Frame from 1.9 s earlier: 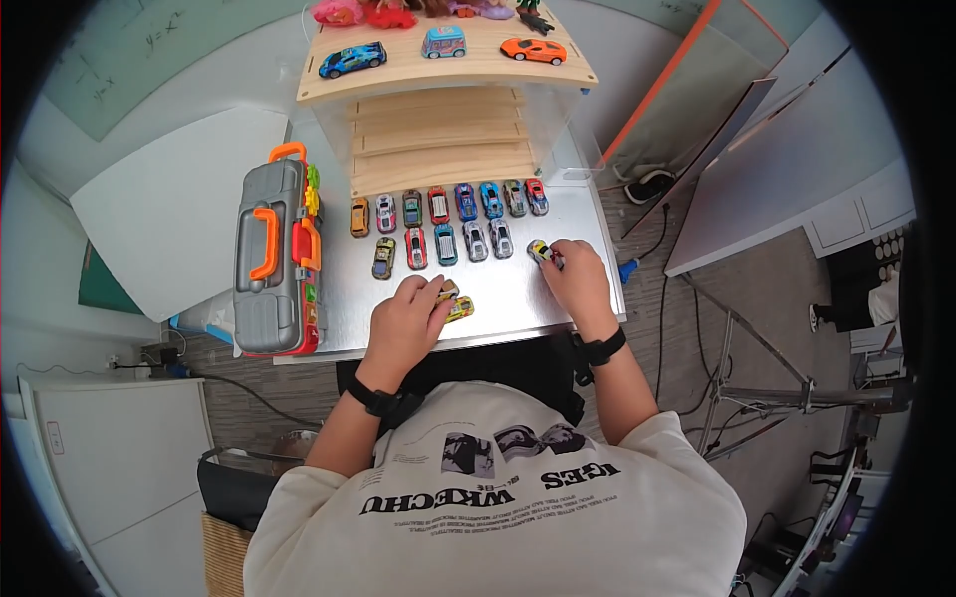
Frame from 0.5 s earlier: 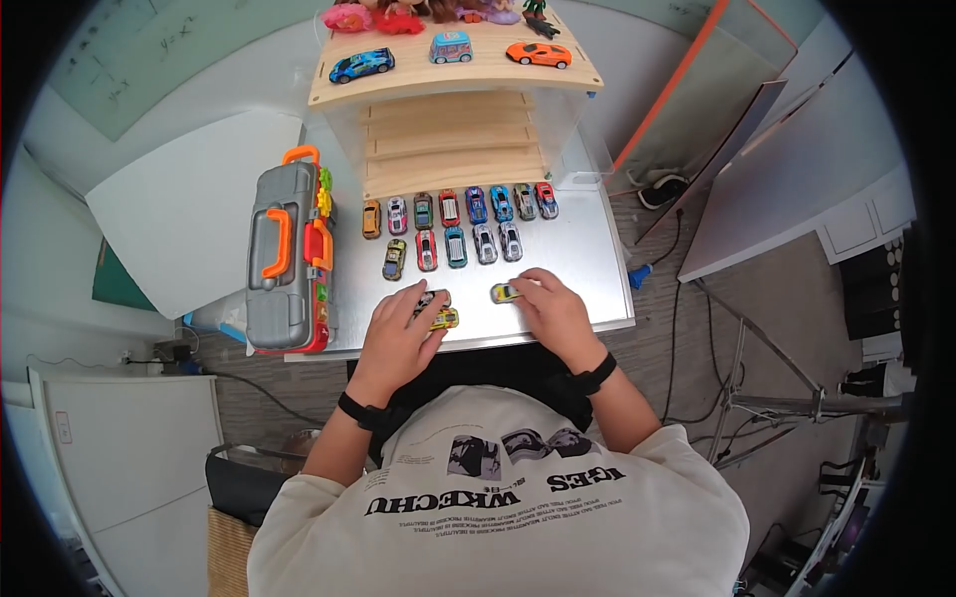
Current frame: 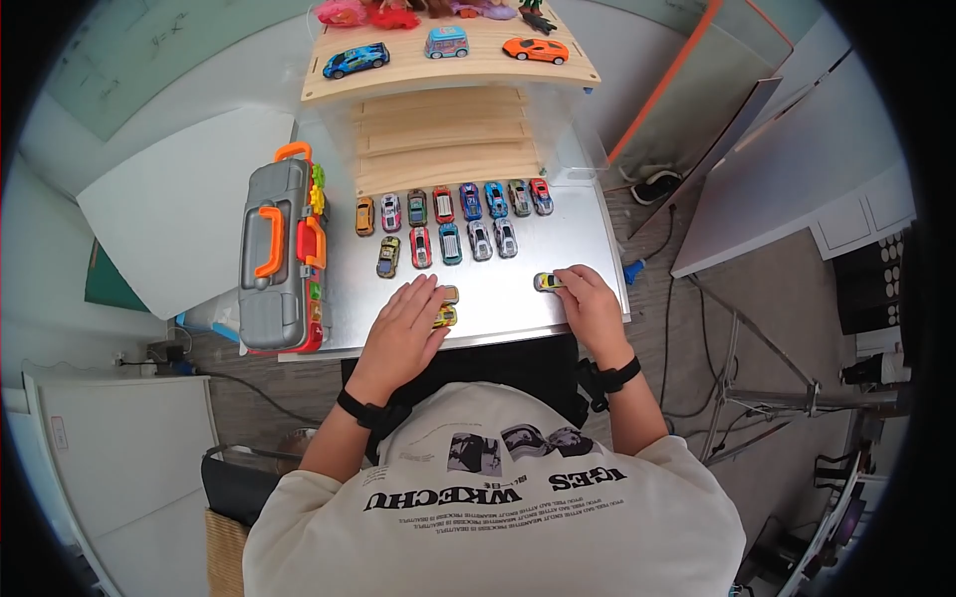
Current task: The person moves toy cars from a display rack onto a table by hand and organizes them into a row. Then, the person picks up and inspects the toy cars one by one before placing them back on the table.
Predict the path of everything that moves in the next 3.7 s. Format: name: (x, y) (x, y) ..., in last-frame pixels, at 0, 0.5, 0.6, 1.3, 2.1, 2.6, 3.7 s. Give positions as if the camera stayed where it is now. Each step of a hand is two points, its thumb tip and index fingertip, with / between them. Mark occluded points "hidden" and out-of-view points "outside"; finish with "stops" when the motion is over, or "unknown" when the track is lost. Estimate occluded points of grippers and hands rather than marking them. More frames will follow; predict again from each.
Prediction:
white and yellow toy car: (553, 281) (522, 286) (517, 288) (511, 291) (497, 289) (451, 281) (434, 282)
silver toy car: (505, 237) (505, 237) (505, 237) (505, 237) (505, 237) (505, 237) (515, 254)
yellow toy car: (439, 316) (439, 316) (439, 316) (435, 318) (428, 325) stops
left hand: (443, 329)/(443, 289) (438, 333)/(437, 290) (437, 333)/(440, 289) (440, 334)/(441, 291) (433, 340)/(436, 296) (411, 343)/(411, 299) (445, 336)/(450, 289)
right hand: (564, 290)/(560, 275) (535, 294)/(530, 278) (531, 296)/(525, 279) (523, 299)/(517, 282) (509, 299)/(503, 281) (459, 289)/(456, 276) (529, 257)/(530, 250)

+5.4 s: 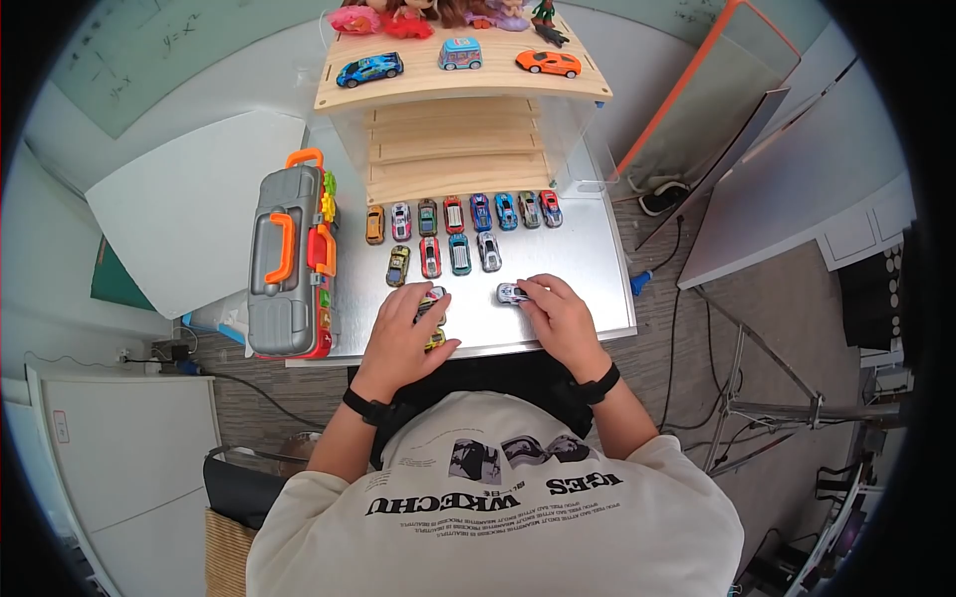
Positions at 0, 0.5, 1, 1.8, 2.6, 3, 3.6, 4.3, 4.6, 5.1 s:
silver toy car: (515, 294) (512, 298) (502, 303) (464, 322) stops
white and black toy car: (488, 251) (488, 251) (488, 251) (489, 252) (532, 288) (571, 292) (555, 290) (385, 120) (370, 113) (375, 117)
black and gold toy car: (397, 266) (397, 266) (397, 266) (397, 266) (397, 266) (401, 266) (385, 264) (377, 286) stops
left hand: (453, 342)/(447, 299) (452, 342)/(447, 299) (451, 342)/(446, 299) (451, 344)/(451, 308) (447, 340)/(452, 314) (417, 287)/(402, 259) (388, 275)/(376, 251) (378, 304)/(363, 281) stops
right hand: (526, 304)/(522, 284) (523, 309)/(518, 290) (513, 313)/(508, 293) (489, 268)/(502, 259) (534, 300)/(537, 282) (570, 303)/(576, 283) (551, 300)/(561, 287) (385, 128)/(389, 115) (369, 119)/(376, 113) (382, 130)/(380, 113)

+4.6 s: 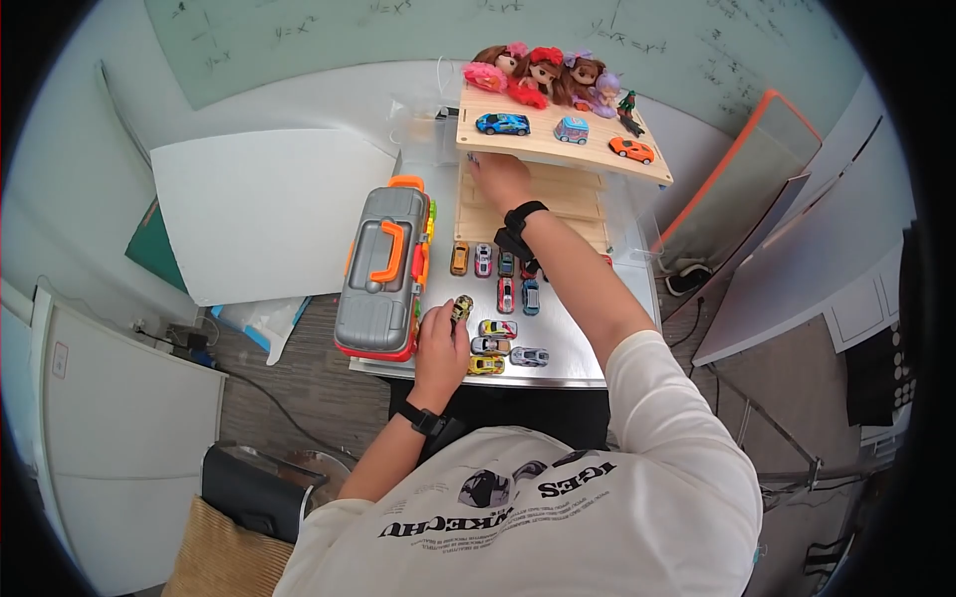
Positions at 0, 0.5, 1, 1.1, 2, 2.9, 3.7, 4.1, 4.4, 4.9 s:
black and gold toy car: (462, 310) (462, 311) (462, 312) (462, 312) (489, 292) (572, 318) (606, 310) (534, 170) (517, 162) (517, 164)
right hand: (474, 164)/(479, 160) (482, 177)/(482, 162) (489, 165)/(490, 153) (490, 164)/(491, 151) (487, 303)/(496, 310) (575, 326)/(581, 321) (610, 318)/(610, 303) (539, 179)/(542, 166) (520, 164)/(526, 144) (521, 166)/(526, 147)

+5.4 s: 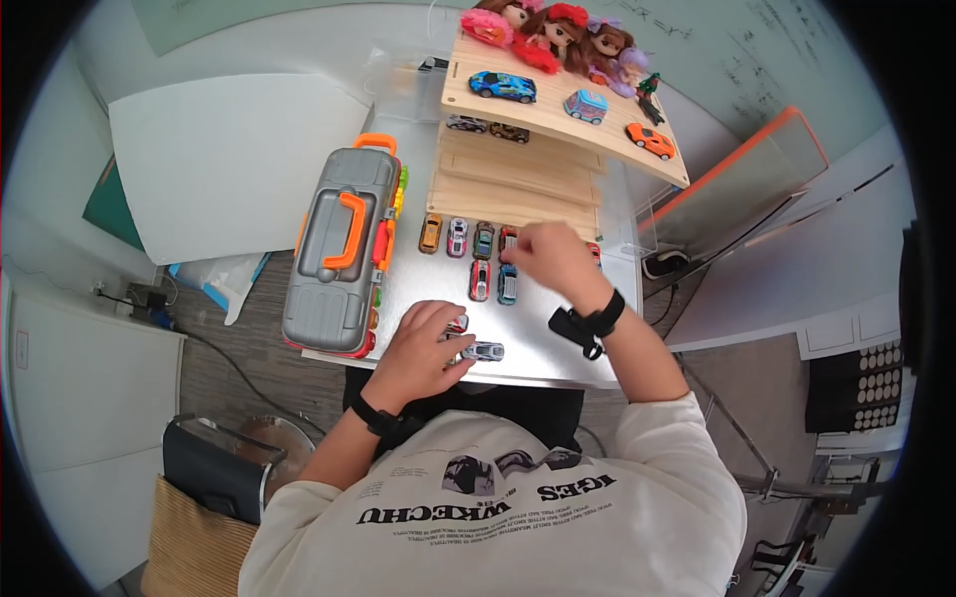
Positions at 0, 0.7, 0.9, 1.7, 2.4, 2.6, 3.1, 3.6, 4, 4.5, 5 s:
teal toy car: (508, 284) (549, 305) (594, 332) (559, 145) (550, 143) stops
red and white toy car: (480, 279) (480, 279) (480, 279) (480, 279) (480, 279) (480, 279) (480, 279) (492, 289) (547, 210) (583, 152) (583, 152)
right hand: (510, 251)/(525, 252) (555, 318)/(561, 311) (594, 341)/(602, 329) (559, 156)/(570, 140) (549, 149)/(559, 127) (548, 148)/(558, 127) (529, 178)/(539, 174) (501, 293)/(508, 280) (557, 223)/(560, 216) (591, 145)/(591, 130) (592, 147)/(591, 128)

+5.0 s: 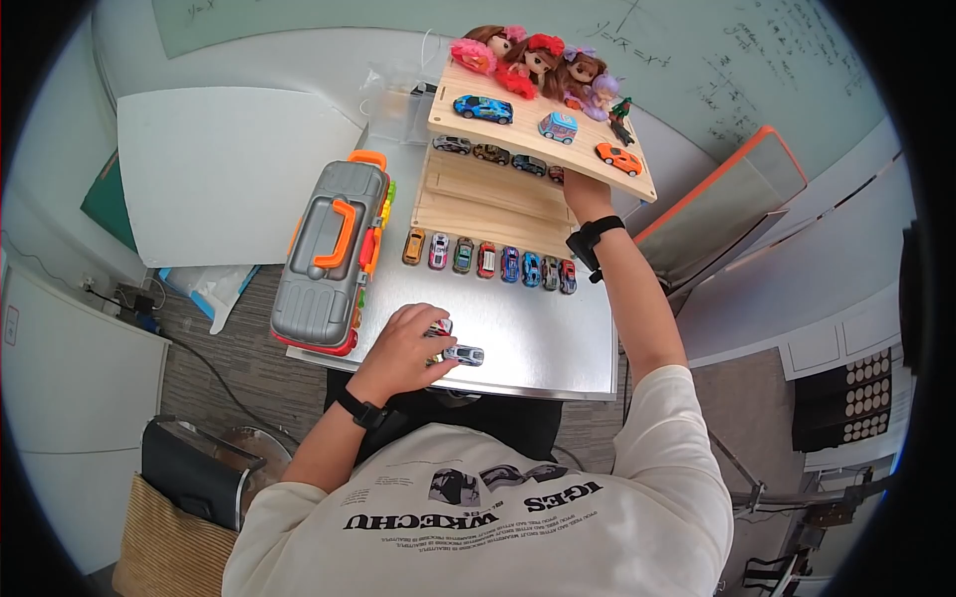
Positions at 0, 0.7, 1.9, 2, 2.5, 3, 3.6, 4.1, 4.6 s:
white and yellow toy car: (439, 325) (439, 325) (439, 325) (439, 325) (439, 325) (439, 325) (449, 311) (493, 186) (487, 188)
silver toy car: (463, 355) (470, 336) (454, 177) stops
left hand: (452, 361)/(451, 344) (452, 355)/(452, 333) (440, 342)/(446, 318) (439, 342)/(446, 318) (440, 342)/(447, 317) (438, 339)/(425, 284) (434, 335)/(418, 282) (432, 329)/(421, 314) (431, 330)/(425, 313)
right hand: (569, 170)/(568, 152) (476, 343)/(478, 330) (459, 184)/(462, 175) (454, 184)/(458, 176) (450, 188)/(456, 176) (443, 301)/(441, 288) (457, 312)/(461, 298) (495, 193)/(503, 186) (488, 195)/(494, 186)

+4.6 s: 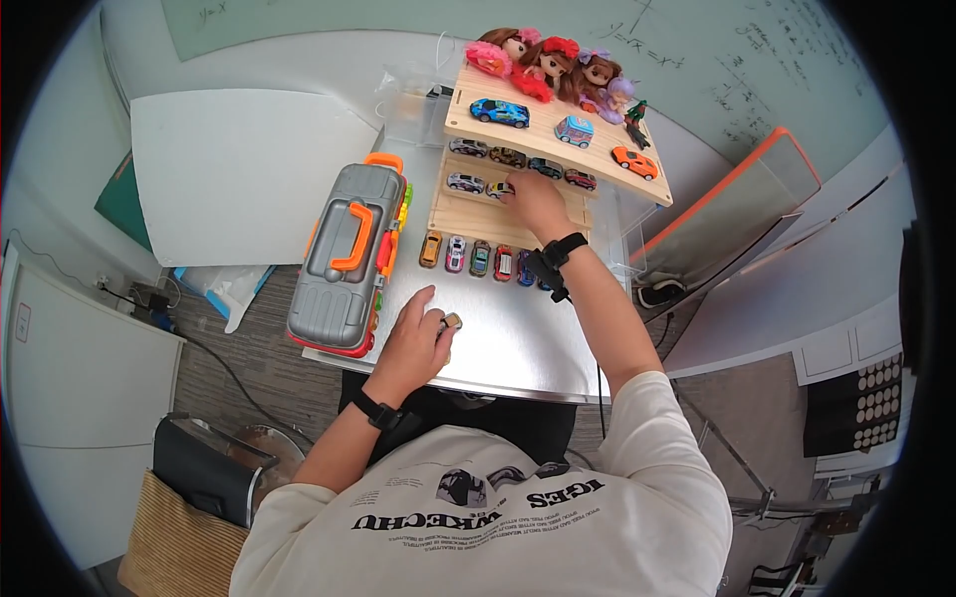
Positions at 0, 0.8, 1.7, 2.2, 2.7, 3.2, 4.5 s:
tan and silver toy car: (448, 322) (449, 315) (541, 199) stops
yellow toy car: hidden (441, 353) (446, 343) (462, 331) (456, 327) (575, 209) (574, 211)
left hand: (448, 332)/(441, 316) (444, 327)/(441, 302) (441, 354)/(449, 334) (453, 335)/(452, 323) (443, 324)/(443, 313) (446, 331)/(442, 326) (443, 333)/(444, 323)
right hand: (505, 198)/(511, 189) (455, 326)/(448, 303) (544, 206)/(543, 196) (506, 257)/(503, 244) (468, 332)/(468, 319) (579, 216)/(584, 210) (505, 324)/(512, 336)

